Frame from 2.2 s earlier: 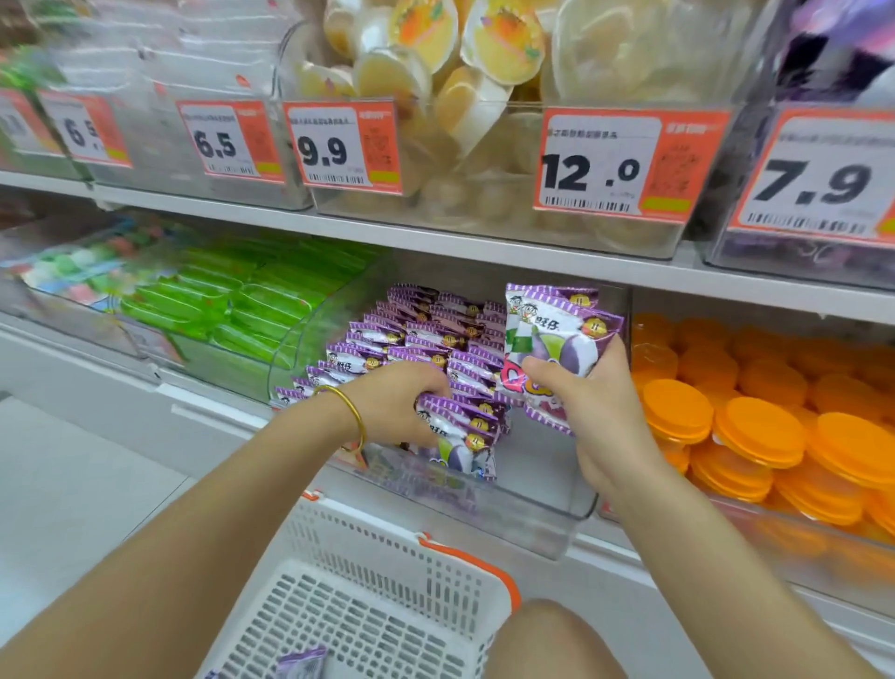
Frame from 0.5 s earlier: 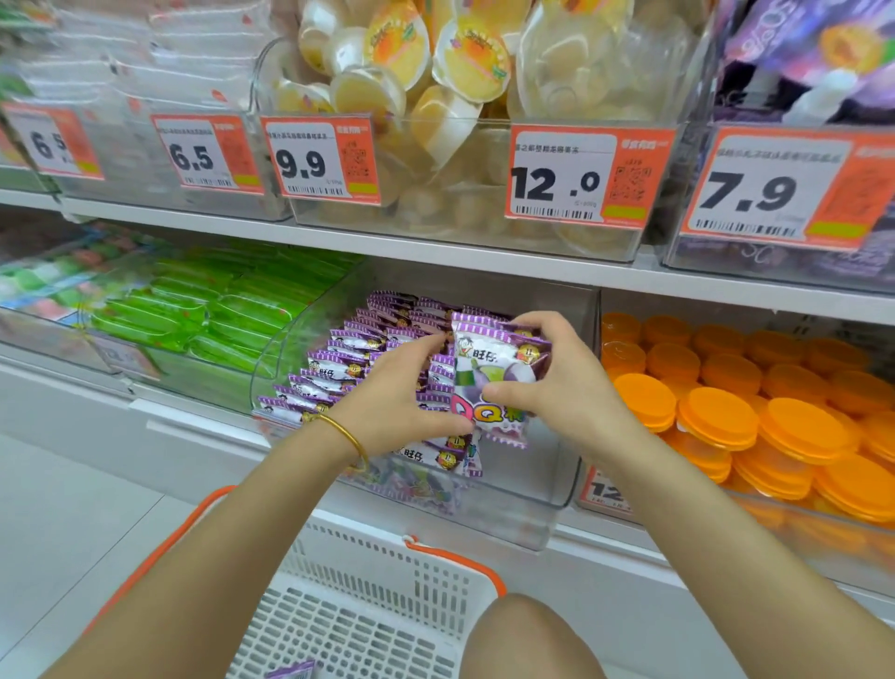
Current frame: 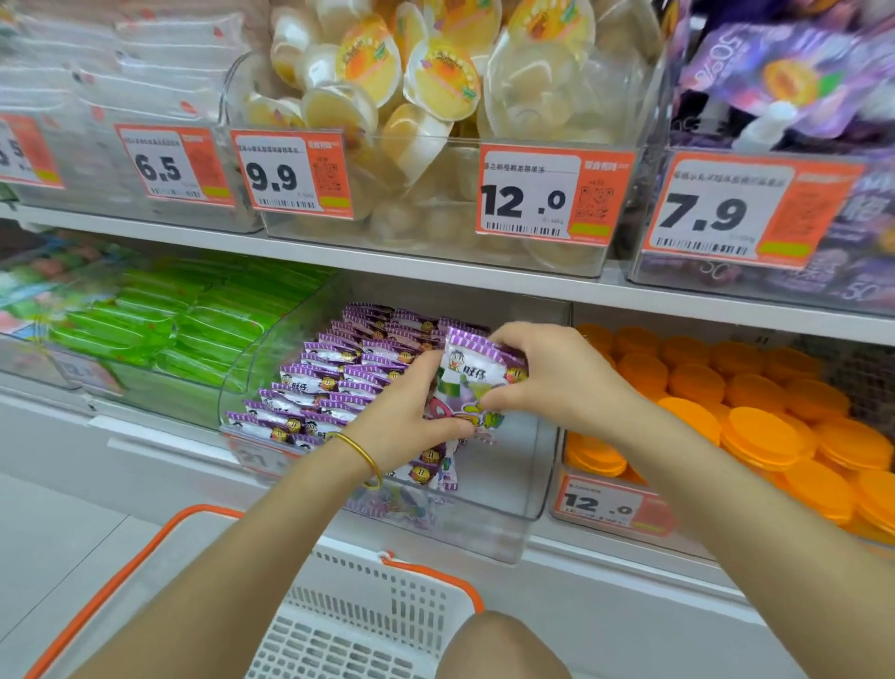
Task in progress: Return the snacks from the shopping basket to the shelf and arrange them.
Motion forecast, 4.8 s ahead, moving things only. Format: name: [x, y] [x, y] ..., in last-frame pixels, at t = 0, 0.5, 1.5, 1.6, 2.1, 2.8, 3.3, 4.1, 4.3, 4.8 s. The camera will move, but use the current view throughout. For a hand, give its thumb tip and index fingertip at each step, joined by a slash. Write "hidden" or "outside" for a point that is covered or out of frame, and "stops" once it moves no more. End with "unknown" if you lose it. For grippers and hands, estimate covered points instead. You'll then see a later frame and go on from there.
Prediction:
bunch of purple QQ candy packets: [475, 381] [519, 367] hidden hidden hidden [510, 381] stops
bunch of purple QQ candy packets: hidden hidden outside outside outside [292, 668] [249, 623] [207, 641] [209, 644] [220, 635]
left hand: [475, 418]/[469, 360] [459, 404]/[451, 373] outside outside outside [241, 566]/[225, 590] [171, 539]/[174, 575] [220, 597]/[242, 584] [194, 609]/[193, 624] [250, 648]/[236, 576]
right hand: [472, 399]/[481, 344] [525, 335]/[525, 329] outside outside outside [332, 608]/[349, 602] [312, 558]/[321, 555] [254, 670]/[241, 583] [292, 567]/[291, 542] [272, 557]/[289, 569]

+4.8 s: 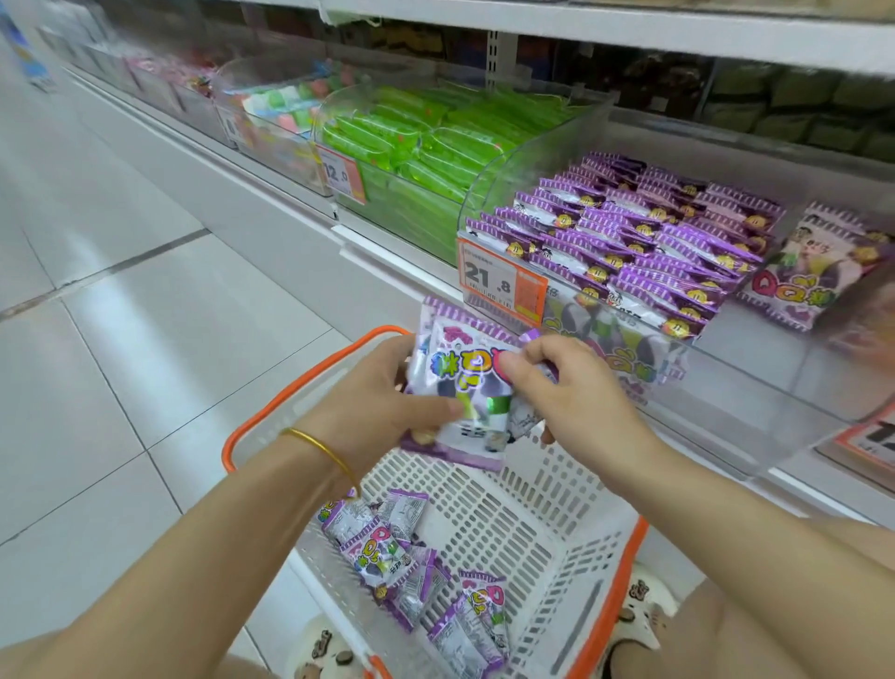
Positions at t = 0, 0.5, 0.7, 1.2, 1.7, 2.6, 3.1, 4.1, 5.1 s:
bunch of purple QQ candy packets: [464, 385] [470, 373] [467, 370] [461, 374] [484, 404] [475, 361] [532, 360] [788, 254] [775, 310]
left hand: [474, 416]/[454, 363] [417, 368]/[414, 361] [414, 341]/[423, 349] [406, 337]/[422, 347] [437, 339]/[422, 372] [418, 296]/[435, 333] [544, 405]/[526, 321] [745, 245]/[743, 183] [635, 247]/[629, 230]
right hand: [497, 354]/[509, 371] [500, 381]/[503, 362] [499, 400]/[502, 375] [521, 366]/[493, 361] [500, 375]/[492, 363] [506, 373]/[539, 366] [547, 410]/[575, 397] [808, 227]/[889, 185] [790, 250]/[810, 221]

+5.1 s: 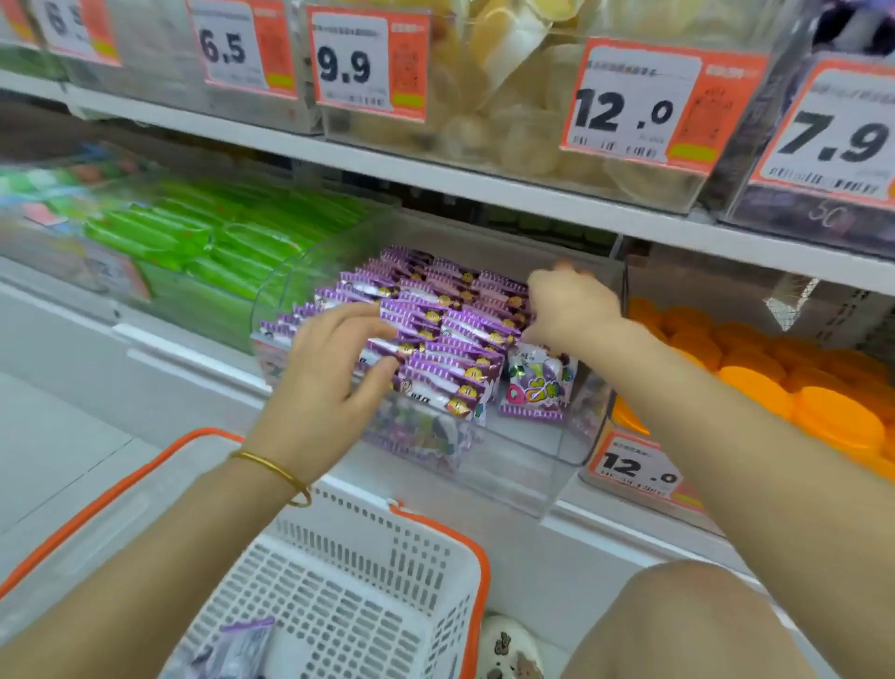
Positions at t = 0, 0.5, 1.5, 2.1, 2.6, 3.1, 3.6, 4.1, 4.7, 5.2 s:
bunch of purple QQ candy packets: outside outside [302, 659] [313, 612] [305, 576] [301, 571] [290, 562] [304, 534] [274, 511] [375, 481]
left hand: [394, 356]/[396, 336] outside/[212, 639] [257, 628]/[236, 629] [287, 568]/[277, 550] [313, 525]/[291, 512] [316, 563]/[306, 528] [288, 542]/[285, 523] [237, 511]/[232, 510] [263, 444]/[256, 457] [393, 505]/[361, 408]
right hand: [526, 333]/[534, 310] outside [327, 632]/[350, 578] [327, 565]/[350, 547] [322, 529]/[329, 517] [317, 513]/[331, 507] [357, 508]/[328, 491] [376, 527]/[351, 505] [289, 527]/[328, 521] [375, 545]/[345, 366]

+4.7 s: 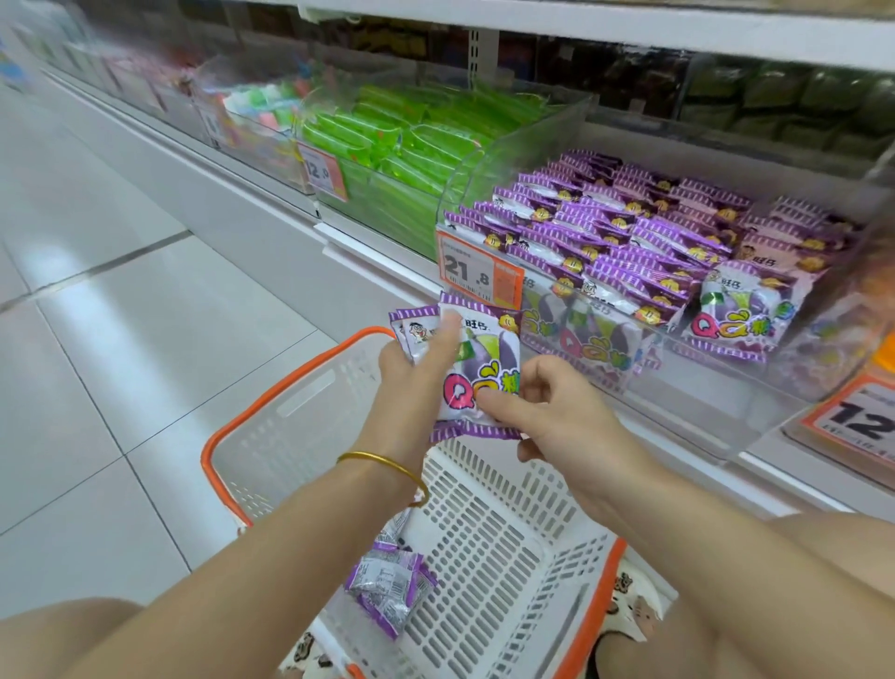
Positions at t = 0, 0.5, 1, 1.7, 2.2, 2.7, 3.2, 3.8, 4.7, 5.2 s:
bunch of purple QQ candy packets: [466, 368] [572, 350] [781, 239] [741, 307] [734, 314] [745, 308] stops
bunch of purple QQ candy packets: [387, 584] [387, 584] [387, 584] [387, 584] [387, 584] [387, 584] [386, 566] [462, 507] [512, 439] [456, 432]
left hand: [470, 300]/[443, 326] [598, 376]/[578, 271] [802, 251]/[758, 161] [682, 295]/[666, 242] [650, 290]/[636, 252] [378, 470]/[389, 443] [388, 546]/[386, 485] [398, 516]/[395, 486] [453, 431]/[452, 425] [431, 427]/[421, 411]
right hand: [474, 387]/[510, 390] [583, 402]/[567, 223] [786, 256]/[808, 184] [761, 300]/[777, 266] [767, 273]/[795, 214] [463, 500]/[476, 495] [400, 618]/[401, 567] [486, 521]/[468, 498] [524, 422]/[519, 427] [490, 430]/[486, 344]

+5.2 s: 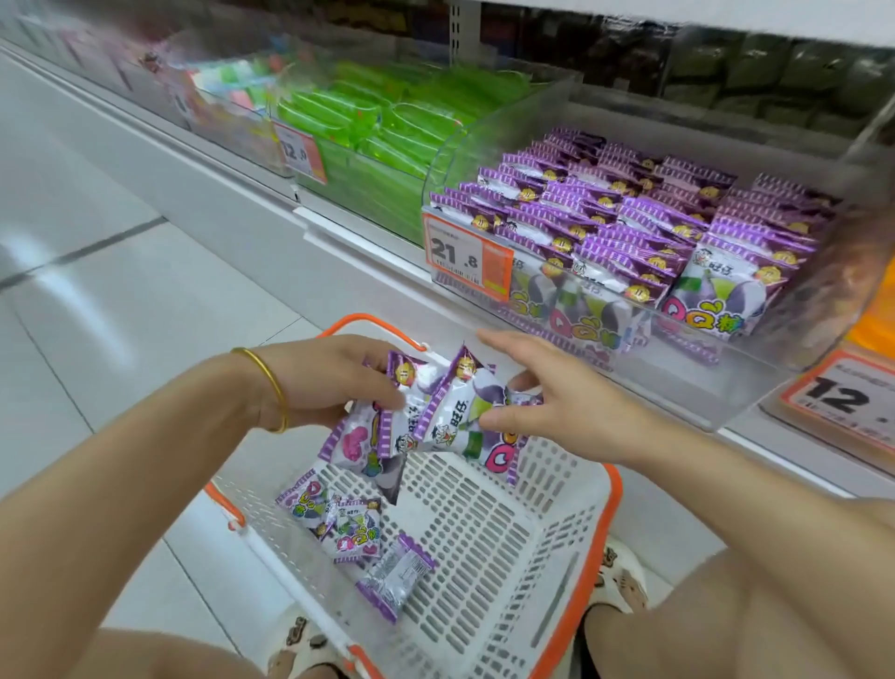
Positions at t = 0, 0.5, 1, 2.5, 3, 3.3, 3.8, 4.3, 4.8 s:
bunch of purple QQ candy packets: [441, 417] [491, 395] [486, 364] [710, 298] [724, 328] stops
bunch of purple QQ candy packets: [358, 532] [358, 532] [358, 532] [358, 532] [358, 532] [358, 532] [356, 535] [349, 515] [439, 429]
left hand: [415, 413]/[405, 398] [388, 349]/[402, 331] [436, 357]/[449, 316] [611, 269]/[613, 231] [395, 354]/[414, 336] [323, 474]/[339, 448] [312, 500]/[320, 472] [339, 476]/[316, 476] [408, 382]/[406, 390]
right hand: [474, 415]/[469, 328] [523, 391]/[486, 387] [513, 352]/[465, 356] [696, 317]/[731, 243] [512, 353]/[503, 312] [416, 527]/[408, 516] [404, 559]/[395, 542] [366, 516]/[371, 525] [477, 420]/[468, 419]

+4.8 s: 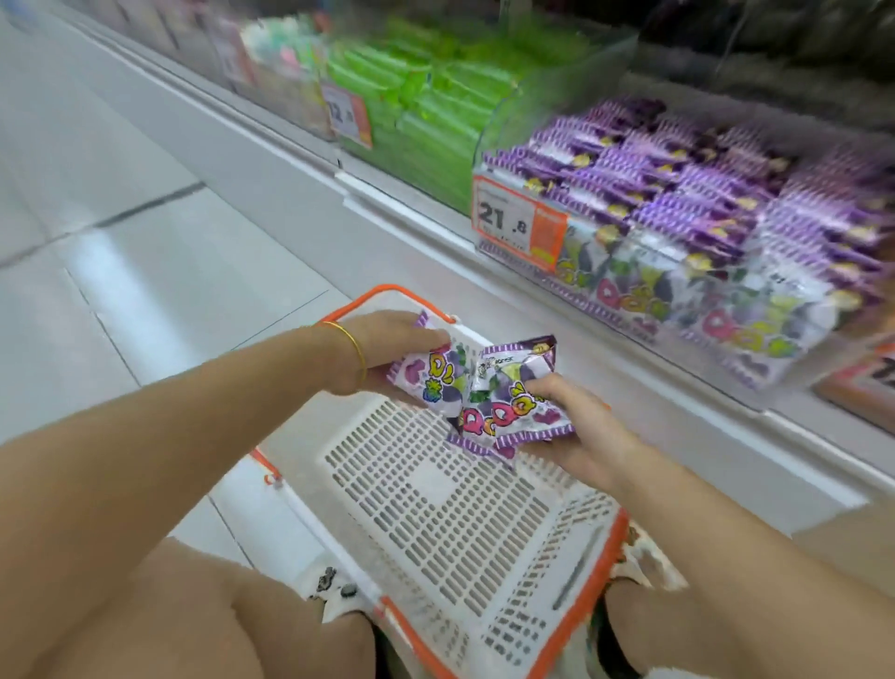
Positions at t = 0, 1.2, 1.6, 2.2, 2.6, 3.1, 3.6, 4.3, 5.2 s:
bunch of purple QQ candy packets: [482, 392] [610, 342] [659, 348] outside outside outside [879, 270] [887, 219] [878, 222]
left hand: [453, 345]/[449, 353] [547, 343]/[545, 324] [658, 341]/[625, 314] outside [889, 270]/[856, 191] [767, 262]/[726, 240] [708, 270]/[735, 290] [797, 236]/[791, 254] [837, 239]/[806, 252]
right hand: [520, 388]/[510, 386] [651, 301]/[626, 306] [644, 313]/[648, 290] outside outside [836, 218]/[846, 151] [774, 276]/[812, 215] [873, 240]/[832, 256] [845, 220]/[833, 226]

